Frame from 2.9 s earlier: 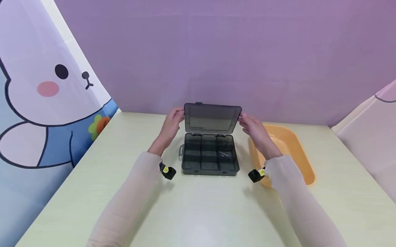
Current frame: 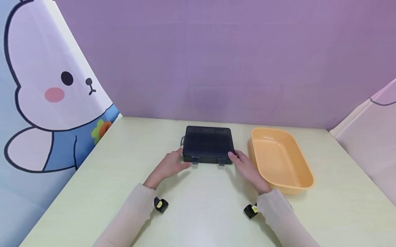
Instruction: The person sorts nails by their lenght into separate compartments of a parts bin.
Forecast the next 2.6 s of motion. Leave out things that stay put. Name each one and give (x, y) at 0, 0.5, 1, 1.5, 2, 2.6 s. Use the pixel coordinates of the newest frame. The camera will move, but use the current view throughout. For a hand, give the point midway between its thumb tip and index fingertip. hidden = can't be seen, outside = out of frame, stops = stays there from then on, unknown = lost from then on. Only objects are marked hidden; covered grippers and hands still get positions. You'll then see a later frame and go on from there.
left hand: (185, 156) (187, 157) (188, 150) (199, 152) (200, 154) unknown
right hand: (231, 151) (231, 152) (226, 152) (216, 154) (216, 155) unknown

